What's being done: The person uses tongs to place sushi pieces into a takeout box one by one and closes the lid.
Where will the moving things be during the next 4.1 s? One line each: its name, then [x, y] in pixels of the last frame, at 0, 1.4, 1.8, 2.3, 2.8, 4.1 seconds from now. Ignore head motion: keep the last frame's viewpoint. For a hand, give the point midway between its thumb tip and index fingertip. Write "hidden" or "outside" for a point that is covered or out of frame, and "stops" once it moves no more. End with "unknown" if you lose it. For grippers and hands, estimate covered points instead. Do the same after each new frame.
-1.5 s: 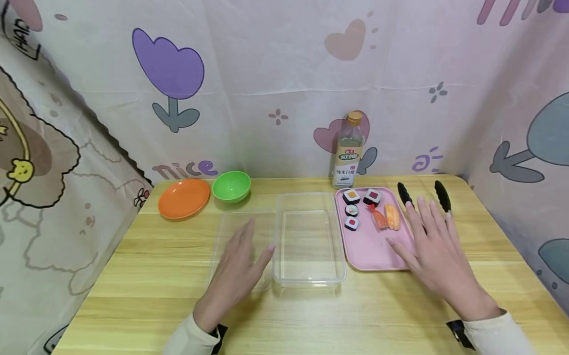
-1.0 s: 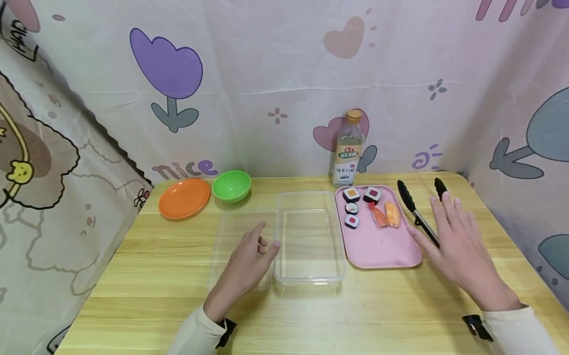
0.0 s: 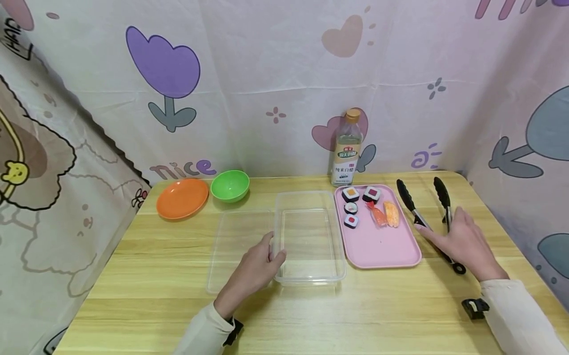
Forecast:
black-tipped metal tongs: [434, 220] [447, 218] [448, 216] [446, 218] [440, 230] [422, 232]
right hand: [439, 218] [443, 219] [443, 220] [449, 216] [440, 233] [421, 246]

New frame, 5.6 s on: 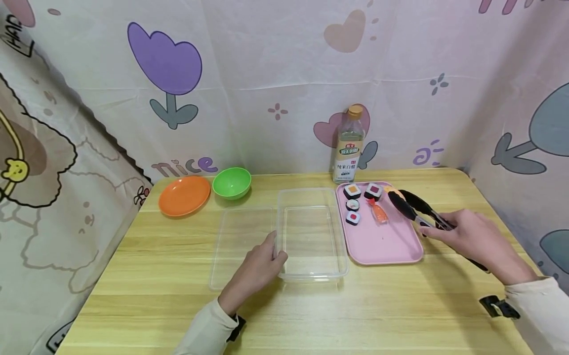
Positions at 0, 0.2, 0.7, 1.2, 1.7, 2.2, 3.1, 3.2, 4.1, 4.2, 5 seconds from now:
black-tipped metal tongs: [433, 220] [431, 217] [411, 206] [376, 203] [346, 211] [332, 214] [324, 215] [323, 214] [360, 202] [368, 201] [411, 219]
orange salmon nigiri: [396, 194] [390, 189] [367, 179] [333, 181] [308, 195] [298, 206] [295, 212] [298, 215] stops
right hand: [422, 230] [420, 225] [404, 210] [370, 215] [345, 226] [326, 225] [319, 226] [319, 226] [349, 213] [356, 210] [405, 223]

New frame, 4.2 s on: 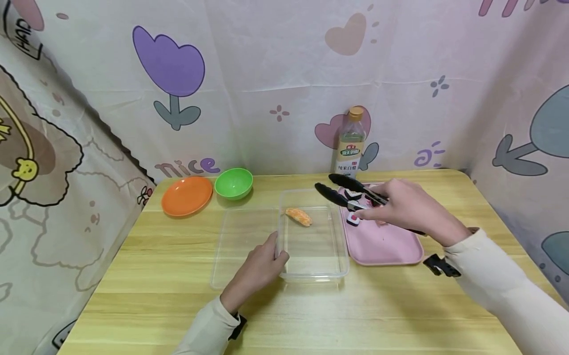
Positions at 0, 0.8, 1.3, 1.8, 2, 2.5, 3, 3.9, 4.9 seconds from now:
black-tipped metal tongs: [367, 201] [410, 220] [413, 230] [412, 233] [413, 233] [416, 228] [409, 222] [372, 214] [334, 225]
red shrimp nigiri: [380, 221] [380, 221] [380, 221] [380, 211] [381, 210] [381, 203] [372, 197] [332, 191] [299, 215]
right hand: [356, 210] [405, 224] [410, 236] [406, 239] [405, 239] [410, 233] [402, 226] [368, 226] [330, 237]

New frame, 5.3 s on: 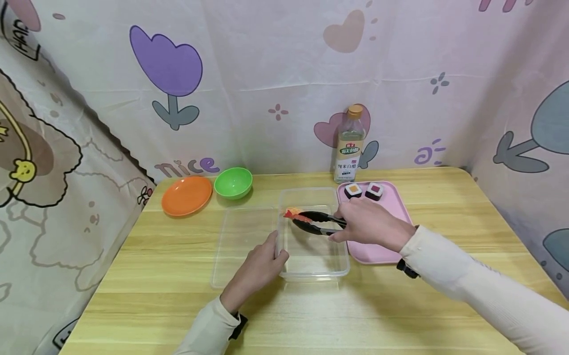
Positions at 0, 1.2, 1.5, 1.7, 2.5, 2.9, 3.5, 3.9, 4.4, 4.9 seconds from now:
black-tipped metal tongs: [333, 225] [327, 224] [331, 221] [336, 215] [377, 206] [386, 215] [392, 227] [393, 229] stops
right hand: [332, 240] [329, 236] [331, 234] [335, 227] [380, 220] [384, 232] [389, 241] stops

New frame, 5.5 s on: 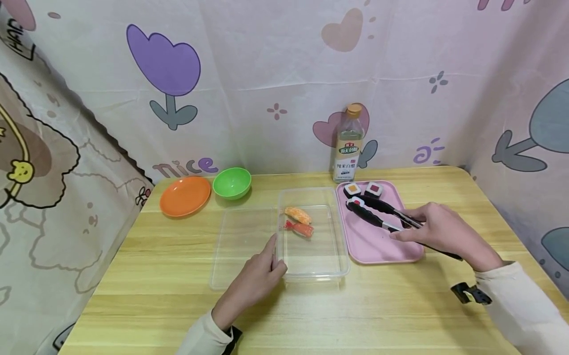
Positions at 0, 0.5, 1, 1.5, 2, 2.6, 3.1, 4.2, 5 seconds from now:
black-tipped metal tongs: [396, 221] [391, 214] [369, 216] [347, 223] [334, 230] [329, 235] [327, 235] [363, 211] [388, 214]
square maki with red center: [356, 204] [348, 196] [327, 202] [305, 215] [295, 226] [291, 234] [293, 241] stops
right hand: [393, 226] [387, 219] [365, 222] [344, 231] [331, 236] [325, 240] [323, 242] [361, 217] [386, 218]

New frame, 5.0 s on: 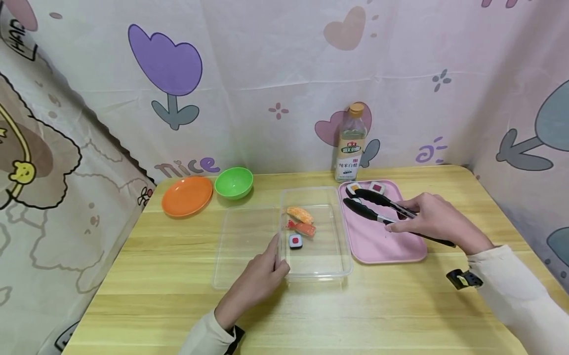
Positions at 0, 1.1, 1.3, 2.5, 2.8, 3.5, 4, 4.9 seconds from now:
black-tipped metal tongs: [391, 214] [391, 218] [390, 218] [394, 217] [395, 216] [385, 218] [373, 226] [347, 241]
round maki with pale center: [355, 202] [355, 202] [355, 202] [358, 198] [356, 196] [342, 201] [328, 212] [302, 235]
right hand: [389, 218] [388, 223] [387, 223] [393, 222] [392, 220] [384, 224] [371, 233] [343, 248]

